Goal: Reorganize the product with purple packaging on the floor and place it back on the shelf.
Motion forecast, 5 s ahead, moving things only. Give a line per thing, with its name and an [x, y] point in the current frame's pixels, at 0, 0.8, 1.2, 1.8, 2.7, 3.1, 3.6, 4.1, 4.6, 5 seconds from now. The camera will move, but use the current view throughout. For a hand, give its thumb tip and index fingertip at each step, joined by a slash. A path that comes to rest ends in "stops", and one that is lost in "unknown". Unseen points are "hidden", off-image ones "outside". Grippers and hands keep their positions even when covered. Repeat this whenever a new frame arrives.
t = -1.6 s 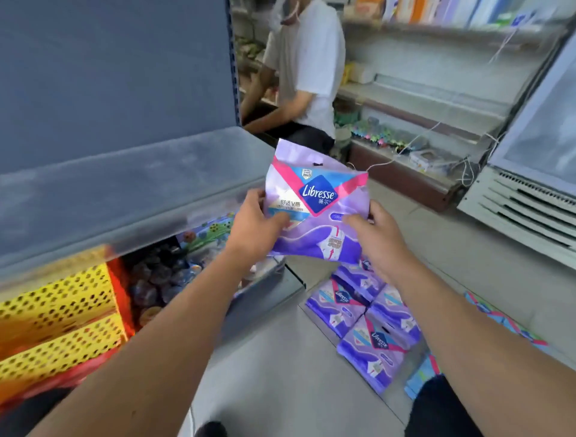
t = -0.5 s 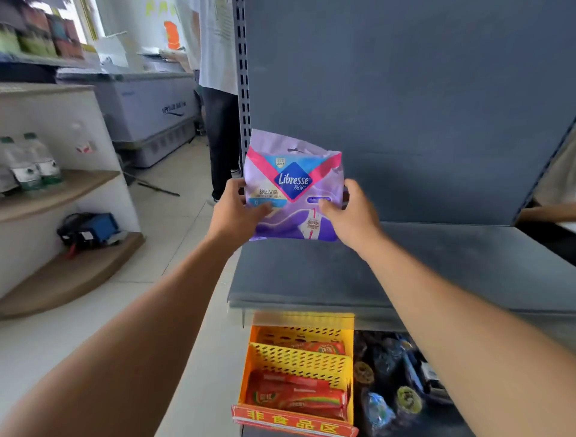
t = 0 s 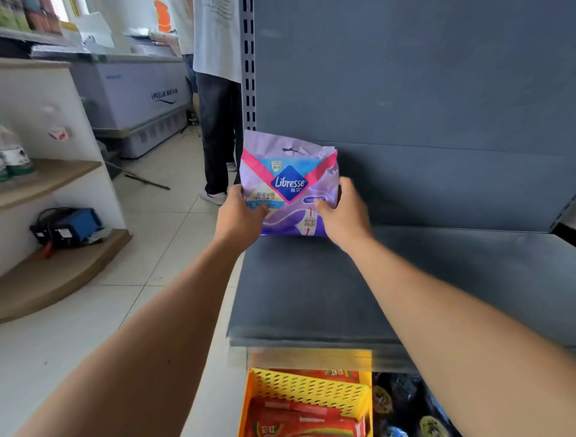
left hand: [265, 203]/[250, 192] [271, 210]/[254, 194] [267, 214]/[237, 183] [549, 299]/[528, 260] outside outside outside outside outside outside/[522, 292]
right hand: [316, 199]/[329, 186] [316, 203]/[327, 196] [330, 206]/[352, 185] outside outside outside outside outside outside outside

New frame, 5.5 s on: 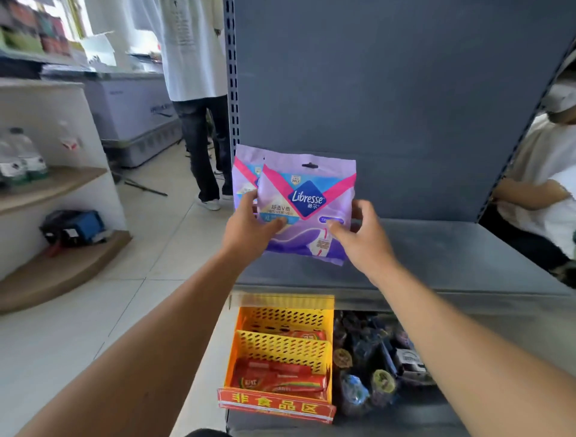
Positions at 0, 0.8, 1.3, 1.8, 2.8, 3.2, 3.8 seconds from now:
purple Libresse pack: [305, 207] [266, 189] [265, 188] [266, 187] [305, 208] stops
left hand: [284, 216]/[265, 195] [251, 202]/[236, 190] [252, 201]/[245, 197] [251, 207]/[236, 199] [509, 337]/[496, 312] outside outside
right hand: [326, 216]/[343, 206] [286, 204]/[298, 195] [284, 201]/[291, 196] [285, 203]/[296, 192] [538, 356]/[534, 341] outside outside

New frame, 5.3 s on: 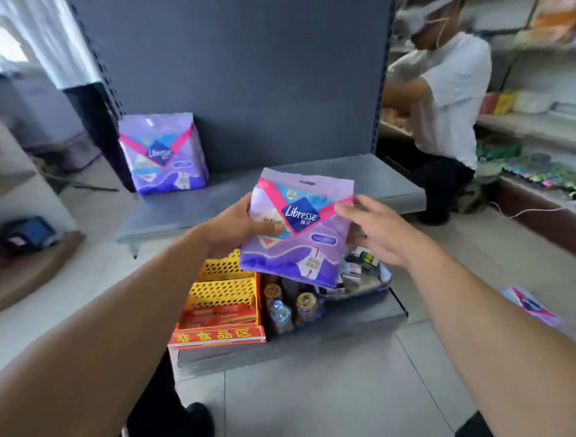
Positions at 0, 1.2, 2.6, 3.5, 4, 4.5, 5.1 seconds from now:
purple Libresse pack: [298, 228] [159, 157] [167, 165] stops
purple Libresse pack: [538, 390] [538, 390] [538, 390] [538, 390] [538, 390] [545, 390] [561, 344]
left hand: [284, 234]/[283, 210] [134, 167]/[122, 162] [130, 183]/[118, 168] [421, 239]/[418, 223] [494, 312]/[491, 304] [528, 376]/[521, 366] [546, 338]/[525, 319]
right hand: [334, 208]/[333, 204] [180, 157]/[188, 148] [186, 171]/[201, 155] [470, 261]/[476, 242] [542, 364]/[551, 360] [567, 404]/outside outside

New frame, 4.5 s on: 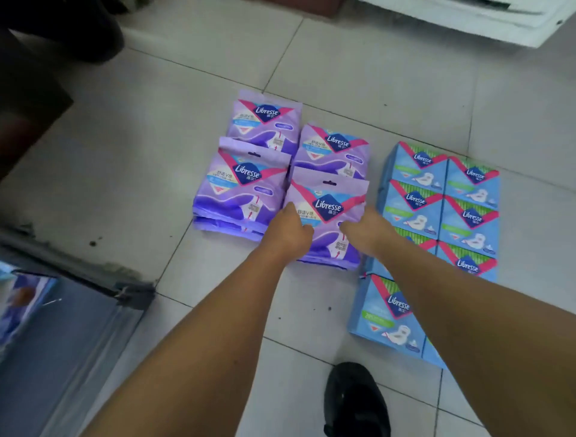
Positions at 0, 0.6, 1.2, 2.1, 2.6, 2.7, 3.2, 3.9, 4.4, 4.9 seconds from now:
purple Libresse pack: [324, 216] [311, 178] hidden hidden hidden hidden hidden hidden hidden hidden
left hand: [305, 224]/[295, 212] [293, 194]/[257, 175] unknown
right hand: [346, 223]/[365, 211] [337, 191]/[351, 184] unknown

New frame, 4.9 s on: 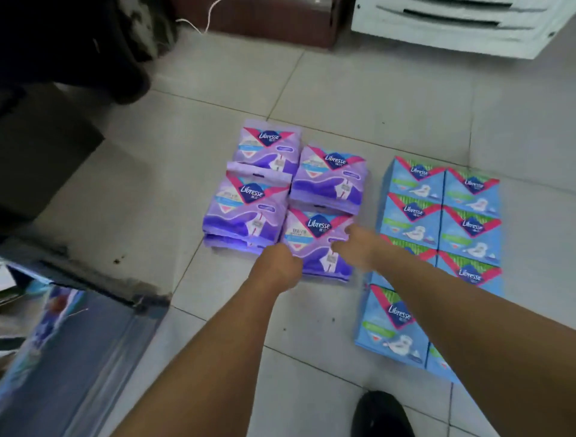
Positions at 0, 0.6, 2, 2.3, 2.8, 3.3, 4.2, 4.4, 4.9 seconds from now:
purple Libresse pack: [317, 241] [318, 262] hidden hidden hidden hidden hidden hidden hidden
right hand: [336, 241]/[350, 235] [331, 259]/[343, 265] unknown

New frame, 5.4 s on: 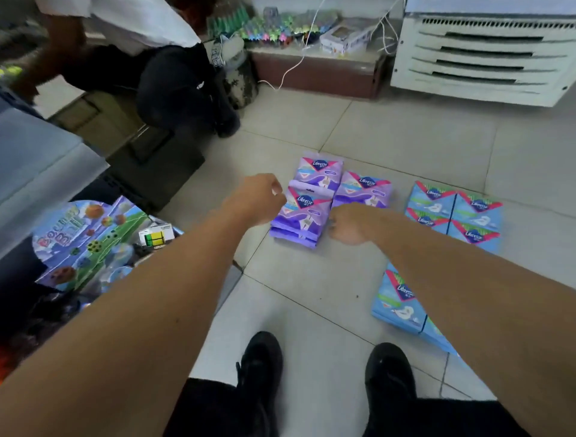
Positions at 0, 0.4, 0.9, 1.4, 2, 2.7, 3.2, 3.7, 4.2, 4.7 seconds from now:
purple Libresse pack: [302, 211] [303, 209] [298, 214] [247, 186] outside hidden outside outside hidden outside
left hand: [279, 192]/[279, 190] [284, 209]/[278, 206] [285, 226]/[278, 223] [218, 201]/[215, 193] unknown
right hand: [332, 228]/[335, 225] [321, 216]/[325, 217] [313, 214]/[318, 219] [278, 194]/[276, 188] unknown

